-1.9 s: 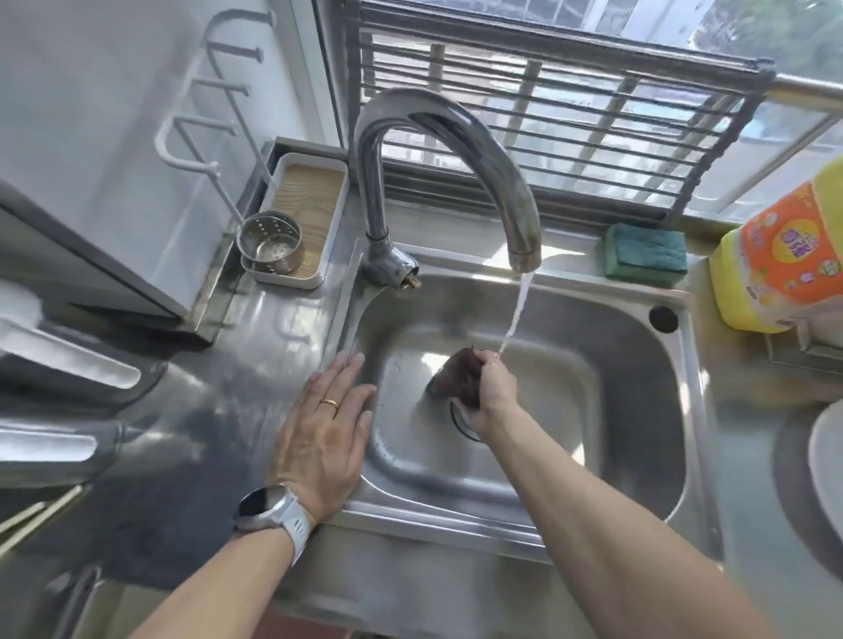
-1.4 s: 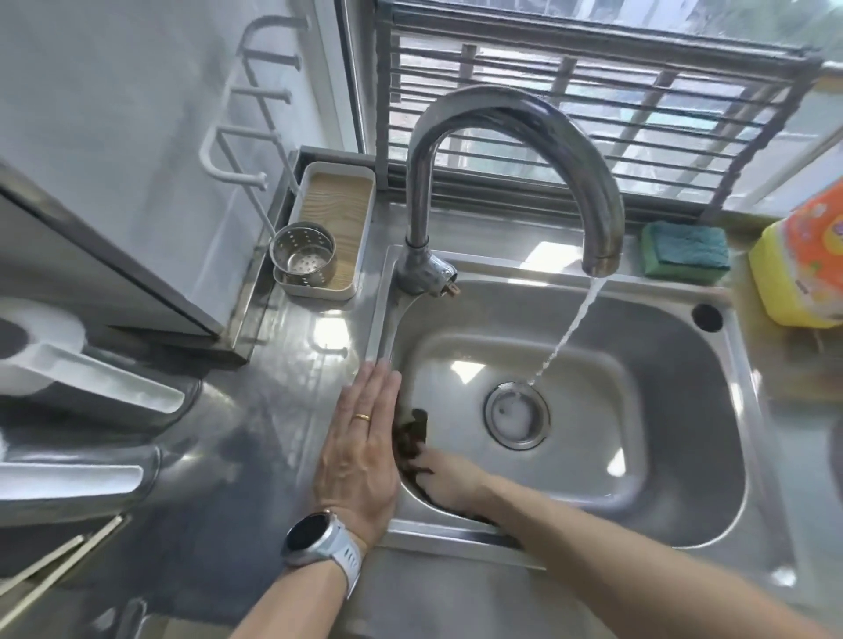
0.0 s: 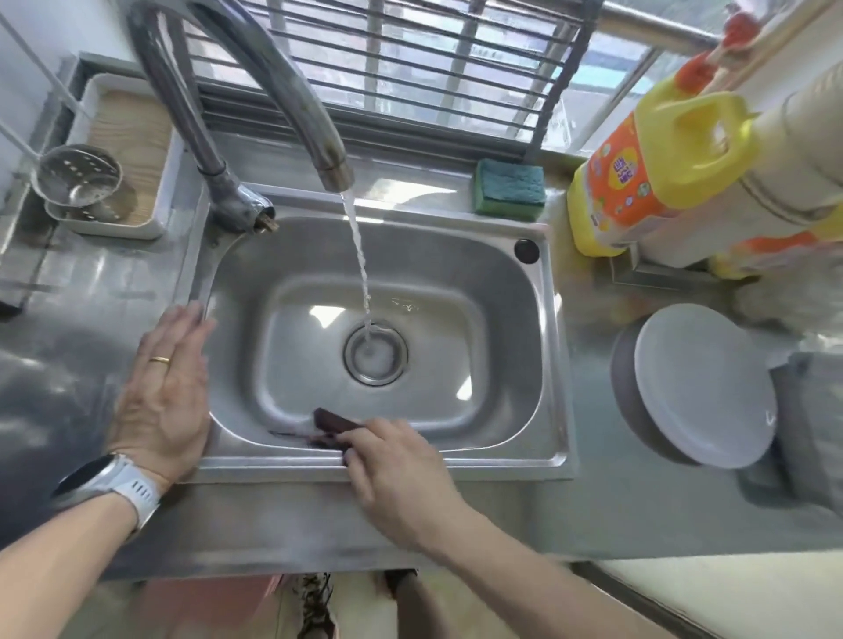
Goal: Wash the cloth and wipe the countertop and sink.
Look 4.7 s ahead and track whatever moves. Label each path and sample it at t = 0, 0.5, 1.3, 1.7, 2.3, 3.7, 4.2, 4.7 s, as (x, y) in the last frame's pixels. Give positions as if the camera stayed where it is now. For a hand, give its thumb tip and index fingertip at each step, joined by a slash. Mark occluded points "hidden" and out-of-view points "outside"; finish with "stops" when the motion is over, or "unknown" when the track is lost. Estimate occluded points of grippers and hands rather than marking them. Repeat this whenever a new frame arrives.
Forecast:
dark brown cloth: (336, 426) (492, 300) (313, 267) (418, 314) (296, 285) (355, 411) (377, 327) (379, 312)
left hand: (194, 357)/(202, 317) (230, 365)/(219, 337) (275, 390)/(245, 416) (274, 388)/(244, 416) (268, 382)/(243, 412) (262, 381)/(235, 414) (253, 360)/(249, 363) (360, 296)/(343, 301)
right hand: (352, 454)/(346, 446) (508, 301)/(512, 304) (350, 261)/(355, 261) (452, 352)/(429, 328) (312, 319)/(304, 302) (397, 422)/(381, 415) (389, 317)/(371, 309) (390, 291)/(398, 286)

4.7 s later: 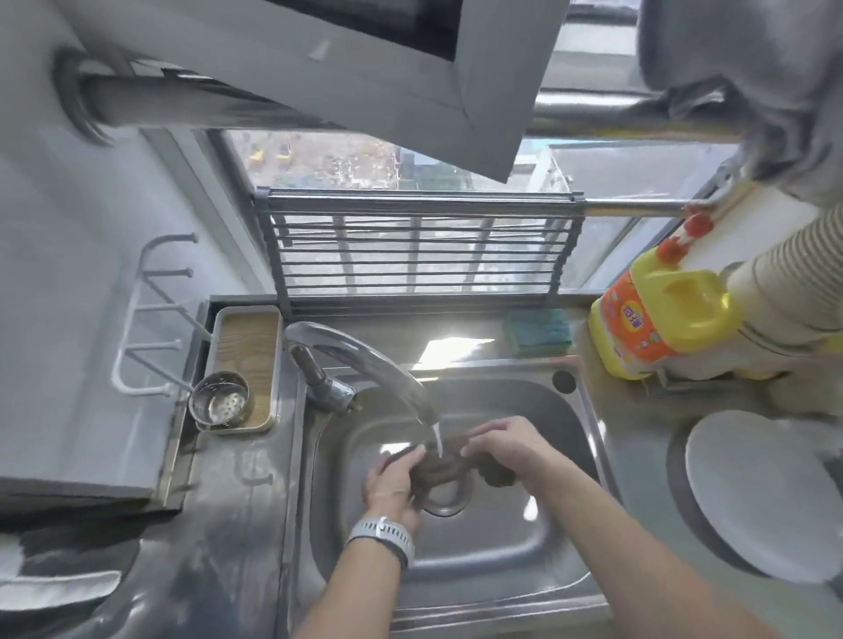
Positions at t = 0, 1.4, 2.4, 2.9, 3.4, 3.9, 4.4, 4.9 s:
dark brown cloth: (450, 466) (448, 468) (459, 479) (426, 465) (426, 449) (434, 458) (452, 471) (471, 489)
left hand: (431, 452)/(414, 450) (437, 455)/(448, 435) (447, 485)/(444, 482) (399, 447)/(408, 447) (349, 392)/(376, 405) (352, 390)/(367, 401) (440, 507)/(439, 436) (452, 489)/(449, 472)
right hand: (461, 456)/(465, 446) (441, 497)/(430, 503) (472, 483)/(473, 480) (418, 454)/(427, 469) (424, 429)/(425, 441) (423, 436)/(428, 449) (461, 463)/(451, 464) (484, 486)/(477, 482)

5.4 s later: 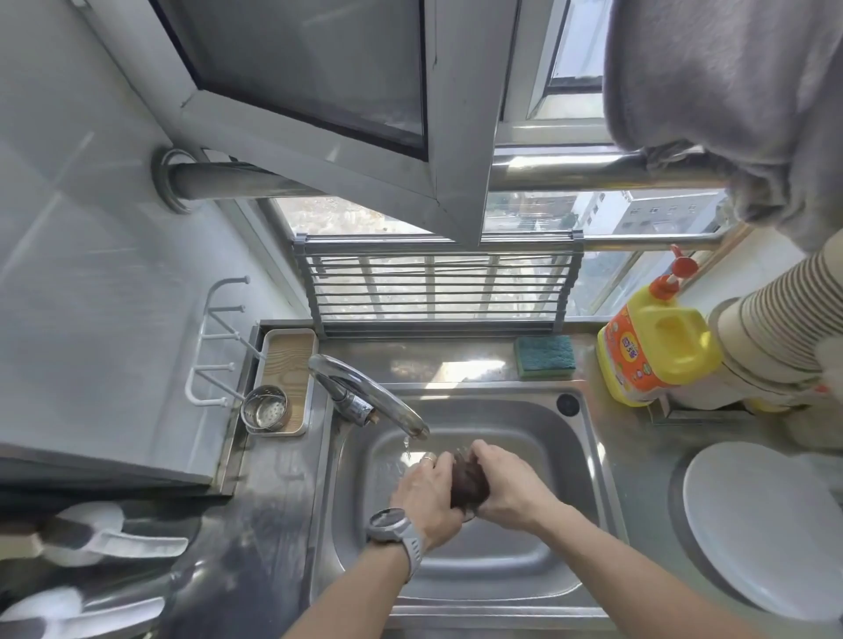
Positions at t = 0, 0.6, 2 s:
dark brown cloth: (468, 481) (477, 473) (338, 401)
left hand: (465, 502)/(452, 472) (411, 469)/(418, 437) (337, 457)/(327, 453)
right hand: (470, 508)/(474, 472) (533, 496)/(520, 456) (394, 387)/(377, 382)

